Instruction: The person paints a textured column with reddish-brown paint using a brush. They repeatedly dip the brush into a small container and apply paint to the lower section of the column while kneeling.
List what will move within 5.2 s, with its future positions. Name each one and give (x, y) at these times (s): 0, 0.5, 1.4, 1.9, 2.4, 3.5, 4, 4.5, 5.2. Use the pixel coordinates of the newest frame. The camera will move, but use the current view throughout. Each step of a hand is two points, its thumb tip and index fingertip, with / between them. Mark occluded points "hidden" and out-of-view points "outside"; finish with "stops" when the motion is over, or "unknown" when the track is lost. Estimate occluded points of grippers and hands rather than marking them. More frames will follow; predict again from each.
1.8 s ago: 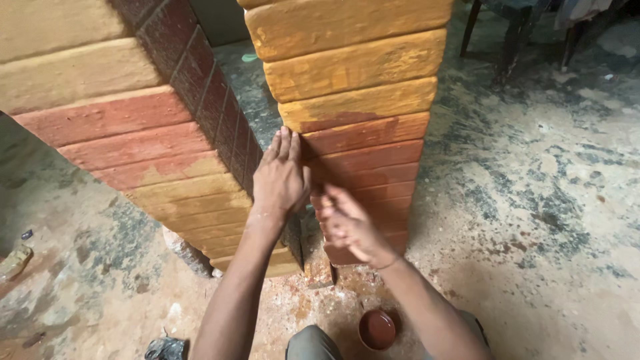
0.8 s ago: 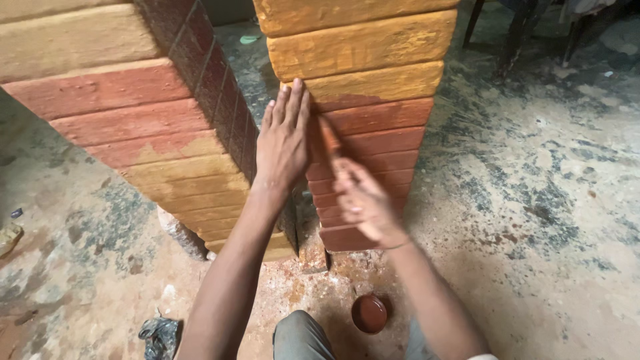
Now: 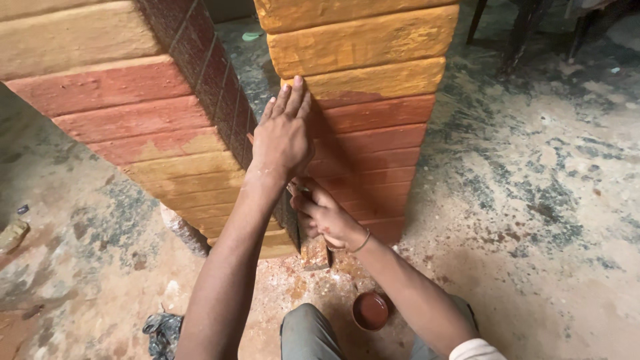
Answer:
wide flat paintbrush: (294, 185) (498, 155) (452, 171) (305, 199) (471, 156) (428, 141) (396, 221) (406, 139) (400, 216)
left hand: (296, 131)/(303, 91) (295, 144)/(311, 95) (295, 139)/(310, 94) (300, 142)/(307, 93) (297, 144)/(303, 93) (313, 140)/(303, 99) (325, 169)/(312, 132) (325, 193)/(293, 176) (331, 216)/(324, 200)
right hand: (299, 199)/(295, 178) (486, 182)/(501, 163) (452, 202)/(456, 184) (319, 224)/(313, 207) (458, 188)/(469, 169) (424, 186)/(424, 182) (402, 248)/(400, 228) (411, 179)/(410, 160) (402, 248)/(402, 234)

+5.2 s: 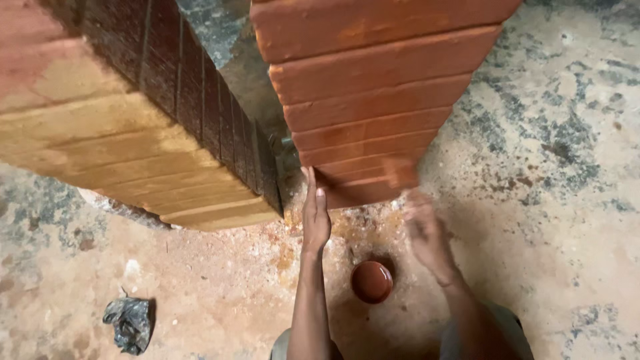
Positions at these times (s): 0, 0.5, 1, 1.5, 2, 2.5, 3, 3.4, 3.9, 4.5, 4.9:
wide flat paintbrush: (404, 180) (365, 194) (382, 193) (364, 197) (423, 185) (333, 198) (441, 168) (325, 199) (479, 170) (372, 252) (384, 280)
left hand: (320, 187)/(309, 166) (323, 188)/(307, 167) (327, 188)/(308, 164) (329, 189)/(310, 165) (325, 188)/(309, 164) (323, 187)/(307, 163) (322, 186)/(298, 164) (306, 187)/(292, 163) (304, 187)/(292, 162) (304, 180)/(288, 158) (331, 211)/(314, 186)
right hand: (407, 218)/(407, 202) (365, 222)/(362, 213) (381, 225)/(384, 210) (363, 234)/(362, 224) (415, 212)/(417, 204) (352, 228)/(346, 213) (424, 202)/(429, 191) (353, 231)/(347, 212) (467, 205)/(476, 192) (411, 276)/(393, 258) (423, 298)/(402, 280)

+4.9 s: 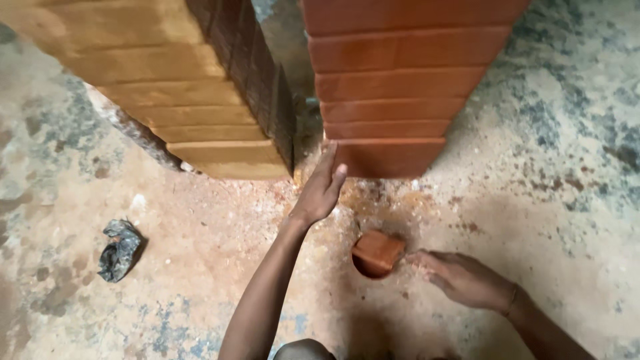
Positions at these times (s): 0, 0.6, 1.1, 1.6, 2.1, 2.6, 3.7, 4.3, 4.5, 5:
wide flat paintbrush: (388, 253) (395, 273) (403, 280) (416, 282) (421, 258) (462, 161) (459, 151) (341, 178) (347, 172) (435, 162)
left hand: (343, 168)/(331, 142) (355, 257)/(342, 226) (343, 258)/(331, 232) (339, 257)/(330, 234) (335, 251)/(326, 227) (344, 163)/(321, 137) (328, 176)/(322, 140) (319, 166)/(324, 141) (319, 163)/(322, 143) (323, 161)/(326, 140)
right hand: (427, 278)/(408, 256) (436, 296)/(407, 274) (447, 310)/(428, 291) (453, 312)/(437, 296) (453, 284)/(437, 272) (468, 197)/(470, 178) (463, 192)/(463, 171) (353, 212)/(351, 199) (366, 208)/(363, 192) (417, 203)/(421, 193)

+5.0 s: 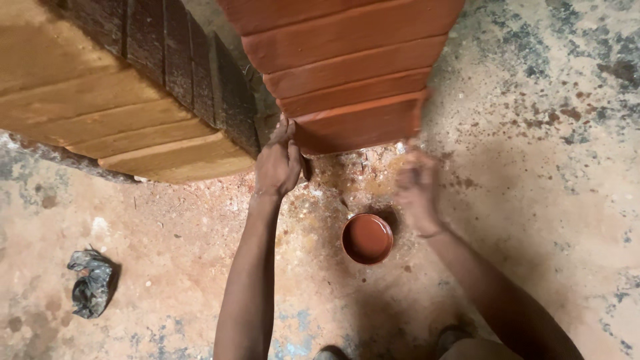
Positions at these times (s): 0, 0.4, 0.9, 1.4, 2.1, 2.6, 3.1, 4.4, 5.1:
wide flat paintbrush: (417, 125) (315, 164) (452, 138) (343, 169) (407, 145) (368, 143) (414, 205) (392, 238) (400, 236)
left hand: (291, 143)/(292, 118) (289, 126)/(281, 125) (293, 129)/(287, 113) (291, 132)/(285, 115) (294, 135)/(287, 116) (293, 135)/(287, 115) (297, 139)/(291, 116) (300, 140)/(292, 114) (303, 142)/(292, 117)
right hand: (403, 173)/(406, 162) (328, 185)/(326, 173) (440, 168)/(448, 154) (361, 194)/(357, 181) (408, 184)/(409, 167) (386, 171)/(380, 155) (451, 234)/(437, 219) (430, 259)/(421, 252) (432, 258)/(420, 252)

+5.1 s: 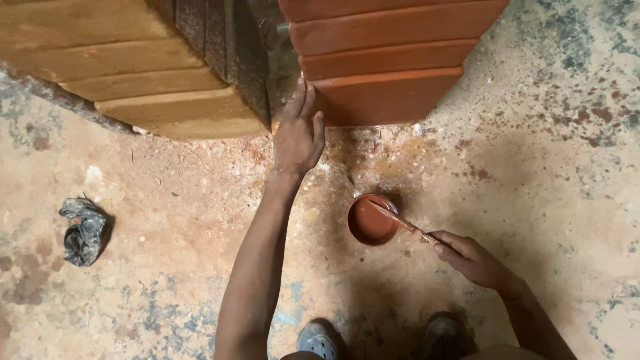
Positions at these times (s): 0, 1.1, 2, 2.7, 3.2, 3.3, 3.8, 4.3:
wide flat paintbrush: (405, 223) (541, 39) (334, 48) (273, 103) (508, 111) (513, 115) (280, 131) (468, 109)
left hand: (318, 116)/(308, 86) (307, 24)/outside (260, 107)/(273, 88) (199, 106)/(217, 84) (279, 96)/(295, 77) (288, 93)/(304, 70) (197, 106)/(217, 85) (275, 92)/(296, 64)
right hand: (436, 249)/(424, 242) (556, 120)/(539, 93) (379, 117)/(366, 84) (292, 164)/(292, 143) (487, 159)/(493, 146) (483, 162)/(495, 144) (303, 182)/(302, 166) (443, 154)/(451, 134)

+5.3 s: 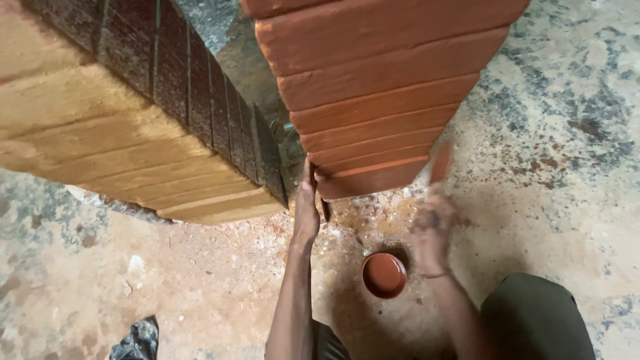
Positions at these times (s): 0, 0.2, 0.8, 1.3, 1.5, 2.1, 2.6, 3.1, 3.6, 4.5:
wide flat paintbrush: (439, 173) (333, 194) (456, 200) (351, 203) (437, 182) (468, 112) (436, 102) (311, 166) (499, 73) (441, 87)
left hand: (304, 183)/(305, 154) (299, 184)/(305, 157) (325, 182)/(308, 157) (308, 178)/(301, 157) (301, 177)/(301, 155) (261, 170)/(250, 126) (295, 70)/(251, 6) (299, 65)/outside (287, 79)/(254, 1) (286, 90)/(258, 3)
right hand: (420, 209)/(427, 196) (339, 233)/(339, 223) (438, 228)/(449, 216) (369, 238)/(367, 226) (425, 217)/(430, 209) (442, 171)/(458, 148) (457, 165)/(450, 140) (327, 193)/(323, 169) (496, 146)/(500, 122) (448, 157)/(453, 127)

